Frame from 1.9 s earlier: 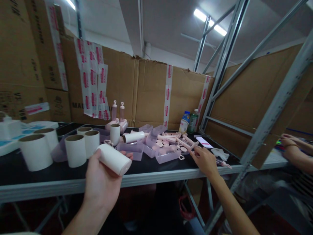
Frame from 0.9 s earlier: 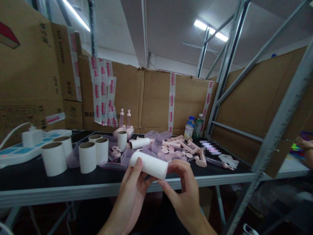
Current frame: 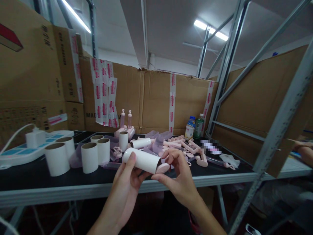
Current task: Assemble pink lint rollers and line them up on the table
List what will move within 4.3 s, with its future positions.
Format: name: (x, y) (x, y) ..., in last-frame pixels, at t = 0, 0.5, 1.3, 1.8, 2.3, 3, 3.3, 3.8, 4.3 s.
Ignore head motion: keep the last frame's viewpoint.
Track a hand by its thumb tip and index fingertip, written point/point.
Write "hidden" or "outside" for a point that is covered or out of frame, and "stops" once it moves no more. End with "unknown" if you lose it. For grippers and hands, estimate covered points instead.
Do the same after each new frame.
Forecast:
white paper roll: (142, 161) (143, 172) (151, 177) (147, 172) (131, 166) (110, 159) (112, 155) stops
round pink end cap: (163, 168) (166, 164) (170, 168) hidden hidden hidden hidden hidden hidden
round pink end cap: hidden (144, 156) (161, 174) (165, 171) (171, 141) hidden hidden hidden hidden
pink roller bracket: (202, 158) (202, 158) (202, 158) (202, 158) (202, 158) (202, 158) (202, 158) (225, 140) (150, 183)
purple handle with heart loop: (219, 163) (219, 163) (219, 163) (219, 163) (219, 163) (217, 160) (215, 160) (230, 156) hidden
left hand: (136, 153)/(139, 149) (152, 165)/(148, 155) (159, 184)/(164, 165) (155, 177)/(155, 162) unknown
right hand: (154, 175)/(168, 167) (169, 163)/(165, 157) (158, 187)/(162, 169) (163, 174)/(173, 168) (167, 137)/(169, 138) (215, 160)/(211, 156) (211, 161)/(208, 158) (223, 151)/(220, 143) (168, 176)/(161, 174)

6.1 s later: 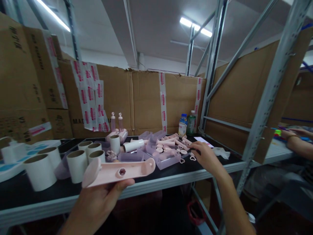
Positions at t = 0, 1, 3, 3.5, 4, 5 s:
pink roller bracket: (120, 172) (132, 170) hidden hidden (156, 208) (208, 140)
clear-handled screwdriver: hidden (199, 137) (193, 163) (186, 160) (184, 160) hidden
left hand: (129, 179)/(128, 174) (130, 183)/(130, 159) unknown
right hand: (192, 150)/(186, 148) (197, 140)/(200, 138) (204, 149)/(195, 150) (195, 146)/(188, 146) (194, 145)/(186, 145) (207, 147)/(211, 149)

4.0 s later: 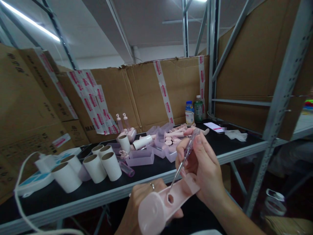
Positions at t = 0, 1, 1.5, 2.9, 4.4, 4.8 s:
pink roller bracket: (169, 200) (217, 125) (214, 133) (202, 129) (208, 137) (208, 137)
purple handle with heart loop: hidden (140, 171) (146, 162) (141, 127) (171, 128) hidden
clear-handled screwdriver: (187, 153) hidden hidden hidden (228, 127) (220, 134)
left hand: (183, 208)/(170, 210) (144, 173)/(146, 166) (143, 169)/(138, 167) (146, 129)/(144, 127) (175, 137)/(173, 134) (156, 119)/(153, 117)
right hand: (196, 134)/(188, 136) (217, 132)/(222, 134) (209, 127)/(214, 128) (195, 134)/(197, 136) (220, 132)/(217, 126) (217, 137)/(212, 134)

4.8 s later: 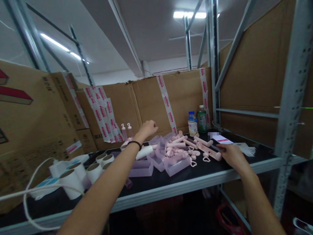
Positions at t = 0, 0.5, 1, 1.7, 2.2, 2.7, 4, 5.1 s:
clear-handled screwdriver: (219, 149) (223, 156) stops
pink lint roller frame with handle: (131, 134) (130, 134) (132, 117) (190, 143) (236, 142) (248, 141) (152, 165) (161, 197)
translucent purple roller cover: (134, 144) (134, 144) (137, 127) (176, 168) (177, 144) (140, 136) (140, 144) (140, 144)
white paper roll: hidden (134, 144) (136, 128) (176, 168) (206, 143) (217, 141) (125, 181) (143, 212)
left hand: (158, 130)/(155, 127) (135, 126)/(132, 125) (135, 108)/(132, 109) (205, 130)/(197, 129) (178, 144)/(178, 134) (148, 132)/(146, 130) (134, 166)/(132, 161) (152, 204)/(151, 197)
right hand: (221, 151)/(216, 147) (226, 141)/(223, 138) (226, 131)/(221, 127) (185, 142)/(183, 143) (235, 132)/(228, 136) (247, 130)/(243, 134) (157, 166)/(171, 192) (142, 198)/(145, 197)

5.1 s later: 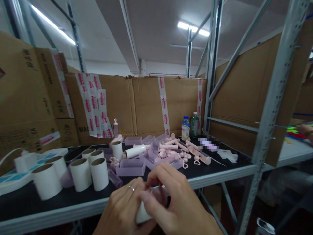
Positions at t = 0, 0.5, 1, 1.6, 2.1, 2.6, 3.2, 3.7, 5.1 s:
pink lint roller frame with handle: (164, 195) (116, 215) outside outside outside (137, 223) (128, 231) outside (167, 135)
white paper roll: (146, 209) (134, 205) (139, 200) (138, 202) (139, 203) (138, 198) (136, 203) (141, 207) (93, 189)
left hand: (154, 202)/(153, 194) (147, 205)/(141, 189) (154, 204)/(142, 190) (149, 205)/(142, 193) (146, 207)/(145, 195) (147, 200)/(142, 194) (155, 208)/(142, 192) (159, 213)/(142, 200) (85, 165)/(99, 171)
right hand: (145, 195)/(148, 194) (143, 207)/(137, 186) (147, 194)/(137, 187) (147, 194)/(138, 194) (148, 192)/(139, 191) (145, 189)/(139, 192) (144, 192)/(144, 198) (147, 195)/(144, 198) (180, 131)/(182, 133)

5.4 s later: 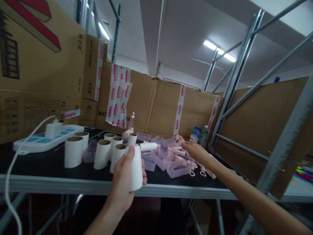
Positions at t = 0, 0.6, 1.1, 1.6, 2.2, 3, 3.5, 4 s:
white paper roll: (135, 168) (152, 181) (153, 189) (154, 190) (153, 191) (152, 190) (143, 173) (139, 171)
round pink end cap: hidden (159, 160) (165, 169) (166, 171) (167, 174) (172, 170) (176, 147) hidden
left hand: (136, 146)/(139, 156) (162, 160)/(160, 170) (168, 173)/(165, 180) (169, 173)/(165, 181) (170, 176)/(166, 184) (169, 173)/(164, 181) (145, 154)/(153, 163) (132, 160)/(143, 165)
right hand: (188, 150)/(181, 146) (169, 161)/(165, 148) (166, 186)/(164, 167) (167, 187)/(169, 172) (168, 194)/(163, 167) (171, 179)/(172, 164) (172, 146)/(177, 145) (147, 196)/(146, 180)

